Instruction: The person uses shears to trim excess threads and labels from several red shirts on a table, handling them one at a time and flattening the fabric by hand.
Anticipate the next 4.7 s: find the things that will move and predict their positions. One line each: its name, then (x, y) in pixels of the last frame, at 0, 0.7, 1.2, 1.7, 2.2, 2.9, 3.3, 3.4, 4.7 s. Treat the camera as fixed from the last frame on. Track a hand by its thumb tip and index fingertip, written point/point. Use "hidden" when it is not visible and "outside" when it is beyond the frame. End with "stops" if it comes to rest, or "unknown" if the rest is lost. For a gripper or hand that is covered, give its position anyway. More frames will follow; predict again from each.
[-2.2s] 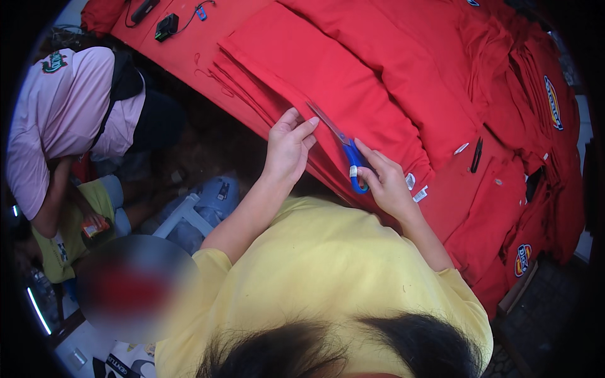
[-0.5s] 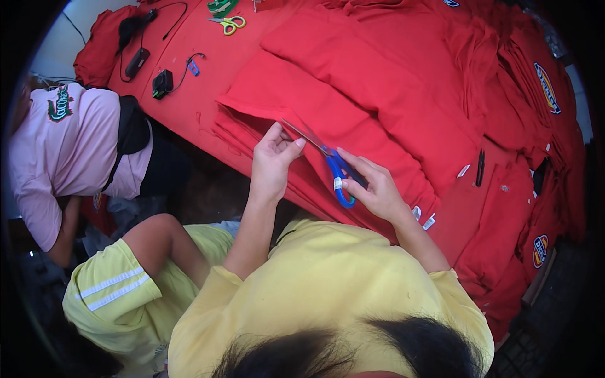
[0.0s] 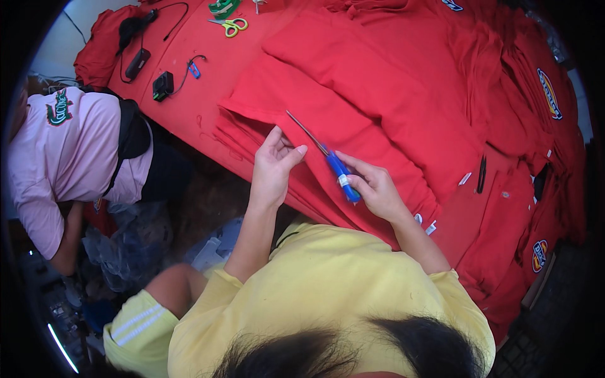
blue-handled shears: (330, 156) (317, 144) (303, 134) (304, 114) (301, 112) (292, 118) (291, 119) (292, 120) (481, 199)
red shirt: (326, 130) (321, 123) (316, 123) (315, 126) (319, 129) (317, 122) (315, 122) (315, 121) (345, 151)
left hand: (302, 143)/(297, 122) (275, 117)/(275, 101) (264, 112)/(264, 97) (267, 119)/(263, 97) (228, 100)/(241, 93) (246, 103)/(250, 93) (250, 104)/(253, 94) (250, 104)/(253, 94) (281, 11)/(296, 6)
right hand: (347, 180)/(339, 156) (330, 166)/(325, 144) (319, 155)/(312, 133) (312, 137)/(309, 112) (308, 140)/(308, 109) (305, 144)/(303, 110) (307, 141)/(300, 113) (307, 140)/(300, 114) (466, 223)/(483, 202)

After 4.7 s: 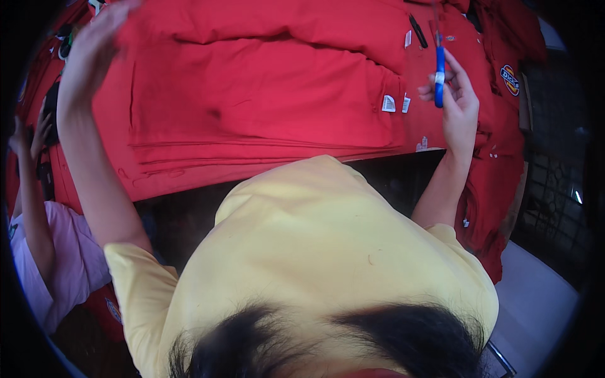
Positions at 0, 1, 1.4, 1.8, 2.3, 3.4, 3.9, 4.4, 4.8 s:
blue-handled shears: (440, 52) (333, 1) outside outside (300, 59) (297, 57) (297, 59) (291, 42) (269, 67)
red shirt: (269, 90) outside outside outside stops
red shirt: hidden (238, 68) (219, 43) (209, 44) (222, 44) (219, 51) stops
left hand: (109, 21)/(123, 4) (165, 20)/(154, 5) (161, 10)/(140, 6) (210, 90)/(195, 73) (168, 70)/(138, 64) (167, 79)/(156, 65) (166, 78)/(148, 63) (162, 71)/(149, 70) (160, 61)/(151, 72)
right hand: (439, 82)/(442, 53) (325, 33)/(348, 9) (309, 4)/outside (309, 40)/(312, 11) (310, 91)/(299, 64) (310, 94)/(298, 68) (311, 93)/(300, 68) (311, 72)/(305, 55) (177, 44)/(185, 35)

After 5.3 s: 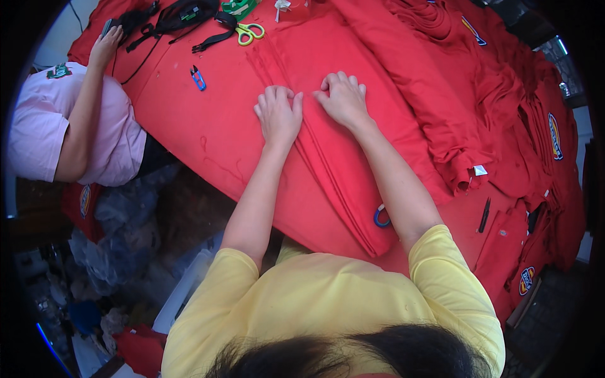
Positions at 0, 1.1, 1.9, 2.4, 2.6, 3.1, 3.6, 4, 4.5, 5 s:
blue-handled shears: (381, 210) (381, 210) (381, 210) (381, 210) (408, 215) (420, 234) (439, 236) (410, 242) (408, 245) (403, 242)
red shirt: (348, 142) (348, 142) (348, 142) (348, 142) (348, 142) (369, 153) (378, 138) (385, 137) (388, 143) (388, 144)
left hand: (300, 95)/(289, 95) (299, 95)/(289, 95) (297, 94)/(286, 94) (302, 114)/(294, 122) (333, 160)/(314, 159) (331, 162)/(319, 163) (349, 135)/(341, 133) (360, 166)/(352, 159) (367, 180)/(362, 162) (369, 183)/(366, 165)
right hand: (317, 96)/(327, 89) (314, 87)/(327, 81) (322, 97)/(325, 86) (389, 172)/(389, 157) (396, 215)/(403, 194) (407, 241)/(417, 216) (412, 236)/(417, 211) (381, 248)/(392, 223) stops

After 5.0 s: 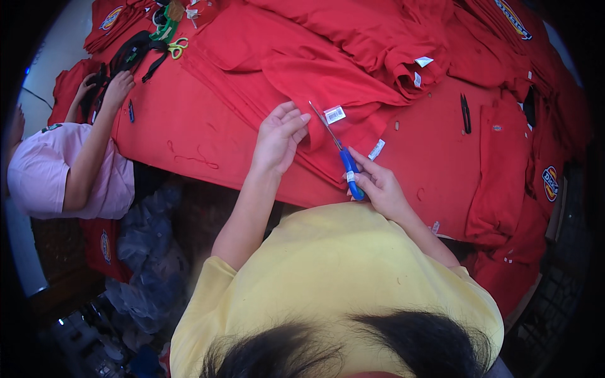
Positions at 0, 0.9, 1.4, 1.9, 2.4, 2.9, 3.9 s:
blue-handled shears: (343, 151) (344, 151) (344, 152) (343, 146) (344, 146) (347, 164) (339, 162)
left hand: (304, 116)/(298, 103) (306, 118)/(299, 103) (305, 123)/(303, 104) (311, 129)/(306, 106) (315, 129)/(309, 110) (301, 136)/(301, 121) (301, 135)/(299, 117)
right hand: (355, 176)/(351, 150) (354, 177)/(350, 152) (352, 177)/(350, 151) (358, 162)/(343, 149) (359, 165)/(346, 148) (356, 193)/(357, 160) (355, 189)/(348, 165)

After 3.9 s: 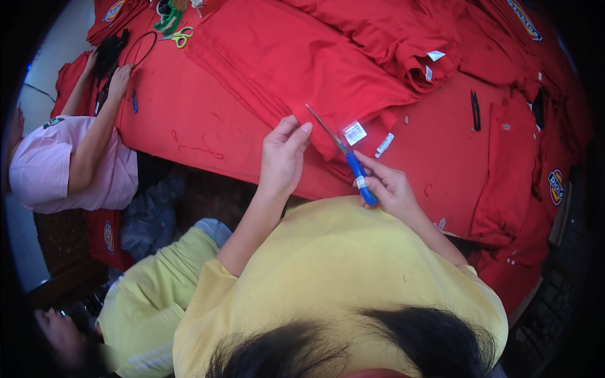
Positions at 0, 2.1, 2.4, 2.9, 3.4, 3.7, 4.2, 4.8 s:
blue-handled shears: (349, 155) (316, 117) (319, 115) (314, 104) (304, 89) (297, 76) (291, 67) (283, 61)
red shirt: (314, 74) hidden (297, 65) (297, 60) (294, 59) (295, 55) stops
right hand: (363, 183)/(356, 158) (329, 145)/(331, 110) (332, 142)/(330, 120) (328, 127)/(325, 102) (319, 112)/(314, 90) (313, 99)/(308, 77) (305, 87)/(301, 70) (300, 80)/(295, 62)

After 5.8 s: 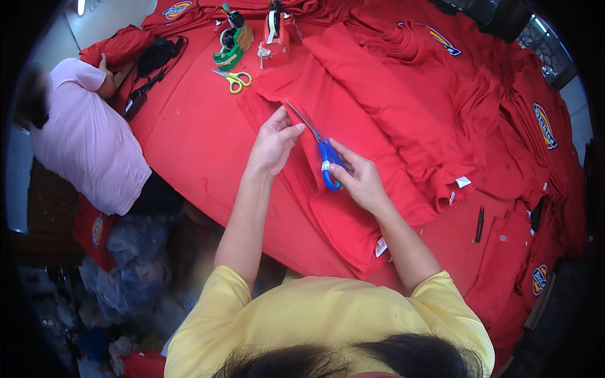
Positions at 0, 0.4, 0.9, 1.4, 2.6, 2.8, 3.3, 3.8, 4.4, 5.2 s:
blue-handled shears: (322, 142) (316, 140) (315, 133) (313, 130) (333, 114) (338, 120) (398, 225) (398, 168) (487, 203) (401, 230)
red shirt: (348, 149) (347, 148) (348, 148) (346, 146) (341, 156) (333, 156) (343, 173) (348, 170) (401, 146) (396, 173)
red shirt: hidden hidden hidden hidden hidden hidden hidden (349, 247) (349, 247) (337, 200)
left hand: (302, 123)/(301, 101) (291, 115)/(291, 96) (298, 121)/(295, 96) (290, 112)/(290, 92) (277, 100)/(277, 96) (241, 83)/(240, 78) (331, 177)/(330, 162) (269, 221)/(262, 219) (331, 218)/(316, 218) (355, 228)/(359, 223)
right hand: (332, 164)/(333, 140) (327, 162)/(328, 140) (327, 153)/(324, 135) (324, 149)/(322, 130) (330, 141)/(337, 117) (343, 146)/(345, 125) (396, 253)/(401, 223) (400, 186)/(402, 154) (474, 212)/(488, 204) (395, 250)/(401, 228)

